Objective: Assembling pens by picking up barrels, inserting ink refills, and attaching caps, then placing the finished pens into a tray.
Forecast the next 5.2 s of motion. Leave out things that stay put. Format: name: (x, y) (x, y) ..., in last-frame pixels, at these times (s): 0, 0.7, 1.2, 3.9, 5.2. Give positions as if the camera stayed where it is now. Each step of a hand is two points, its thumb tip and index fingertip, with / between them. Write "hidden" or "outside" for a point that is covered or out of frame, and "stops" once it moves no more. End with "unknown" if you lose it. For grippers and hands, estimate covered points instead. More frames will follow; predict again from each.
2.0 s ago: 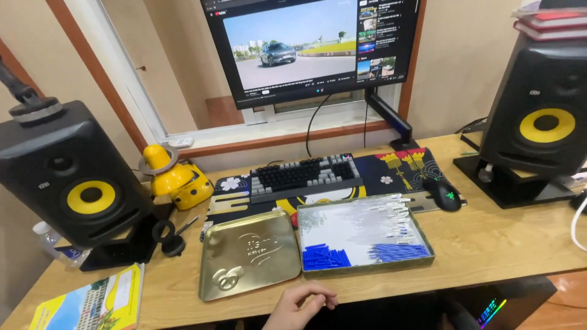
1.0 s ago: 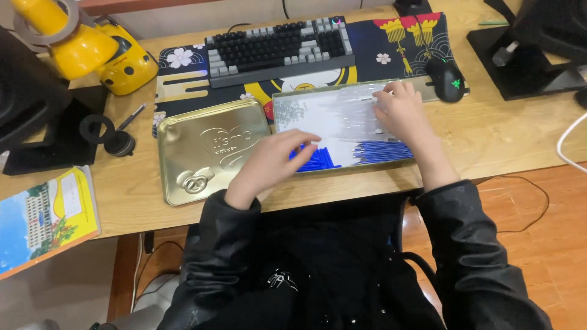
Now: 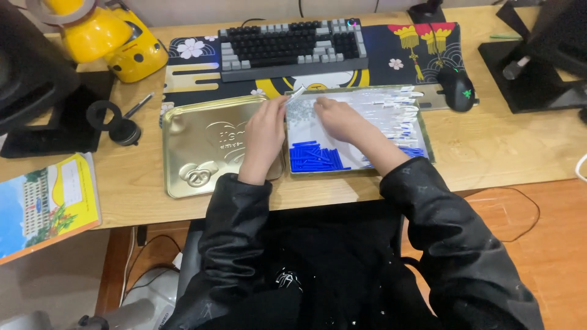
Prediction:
clear pen barrel with white clip: (293, 98) (302, 117) (303, 144) hidden hidden
left hand: (283, 109)/(287, 99) (296, 124)/(301, 114) (300, 151)/(304, 140) unknown
right hand: (329, 118)/(317, 108) (327, 110)/(323, 109) (381, 135)/(382, 127) (418, 222)/(417, 222) (586, 296)/(563, 272)

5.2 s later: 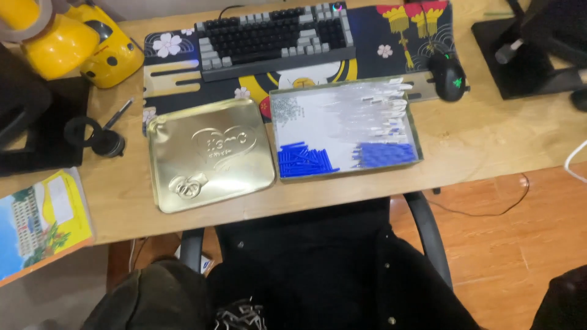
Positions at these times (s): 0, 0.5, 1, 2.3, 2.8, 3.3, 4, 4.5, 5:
clear pen barrel with white clip: hidden hidden hidden (323, 193) (318, 174) (303, 166) stops
blue ink refill: hidden hidden hidden hidden hidden hidden (380, 135) (363, 144) (338, 156)

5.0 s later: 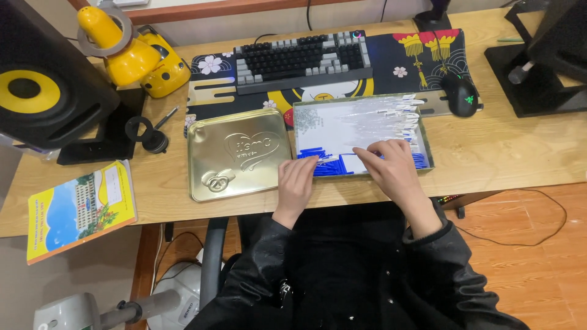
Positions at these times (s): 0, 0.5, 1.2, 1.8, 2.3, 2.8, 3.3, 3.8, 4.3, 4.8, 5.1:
right hand: (363, 155)/(356, 152) (360, 156)/(353, 153) (350, 159)/(340, 145) (349, 160)/(347, 156) (343, 162)/(341, 156) (345, 164)/(342, 155) (353, 153)/(360, 147) (347, 154)/(353, 150) (348, 153)/(348, 150) (344, 158)/(340, 149) (341, 171)/(333, 151)

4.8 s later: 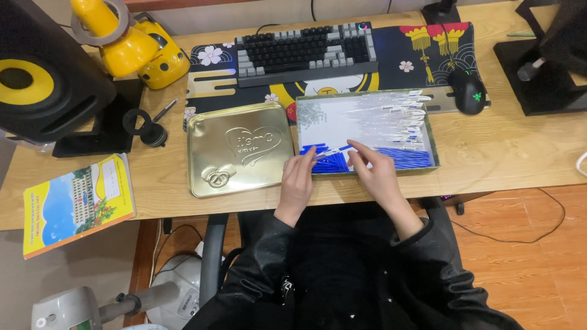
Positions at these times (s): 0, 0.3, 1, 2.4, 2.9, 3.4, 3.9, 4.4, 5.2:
clear pen barrel with white clip: (324, 155) (324, 155) (333, 159) (337, 199) (340, 195) (317, 175) (196, 136) (195, 127) (189, 142)
left hand: (312, 161)/(315, 148) (312, 162)/(316, 147) (318, 164)/(326, 156) (324, 192)/(332, 184) (326, 189)/(333, 175) (302, 177)/(307, 168) (196, 143)/(195, 142) (199, 136)/(198, 135) (312, 156)/(312, 154)
right hand: (351, 155)/(347, 145) (346, 168)/(339, 148) (371, 180)/(364, 161) (371, 197)/(361, 176) (367, 197)/(357, 178) (366, 196)/(360, 173) (361, 195)/(352, 181) (366, 187)/(357, 179) (373, 140)/(379, 141)

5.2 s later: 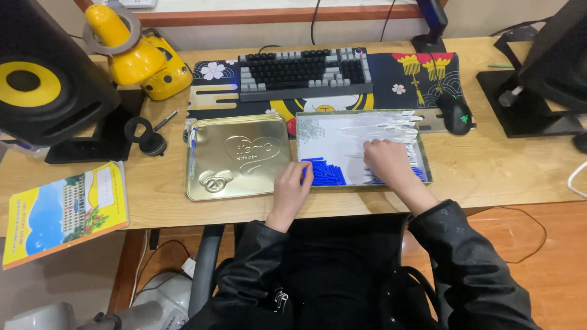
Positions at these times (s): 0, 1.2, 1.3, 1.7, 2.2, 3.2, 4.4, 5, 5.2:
clear pen barrel with white clip: hidden (287, 156) (288, 155) (296, 154) (321, 173) (333, 190) (330, 186) stops
left hand: (311, 168)/(311, 167) (295, 164)/(296, 159) (295, 163)/(296, 159) (301, 165)/(297, 159) (318, 178)/(318, 170) (329, 194)/(332, 188) (328, 192)/(329, 185) stops
right hand: (368, 155)/(373, 156) (327, 138)/(322, 132) (328, 138)/(323, 133) (332, 138)/(330, 138) (341, 163)/(341, 159) (344, 190)/(346, 186) (387, 175)/(391, 174) (383, 166)/(375, 158) (370, 172)/(367, 170)

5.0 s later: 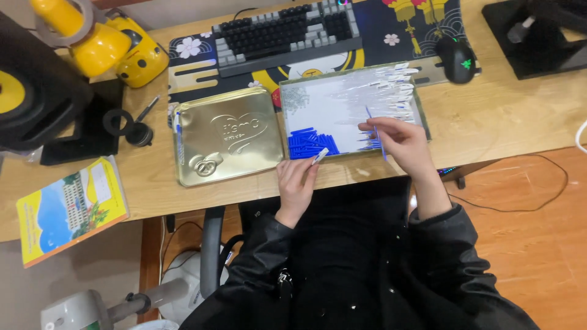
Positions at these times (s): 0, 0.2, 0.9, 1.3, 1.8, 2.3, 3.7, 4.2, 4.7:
clear pen barrel with white clip: (318, 158) (319, 158) (313, 158) (316, 158) (317, 159) (318, 159) (325, 164) (326, 163) (337, 169)
blue pen cap: hidden hidden hidden (333, 137) (340, 135) (345, 142) (344, 152) (342, 155) hidden
left hand: (317, 165)/(316, 157) (318, 165)/(317, 158) (312, 164)/(312, 156) (315, 165)/(314, 158) (316, 166)/(315, 158) (314, 166)/(314, 157) (321, 169)/(319, 160) (323, 170)/(319, 156) (331, 175)/(327, 158)
right hand: (373, 131)/(363, 123) (360, 139)/(356, 137) (335, 136)/(332, 130) (331, 141)/(330, 136) (338, 146)/(335, 135) (345, 140)/(354, 131) (342, 152)/(346, 143) (343, 156)/(346, 147) (351, 168)/(356, 159)

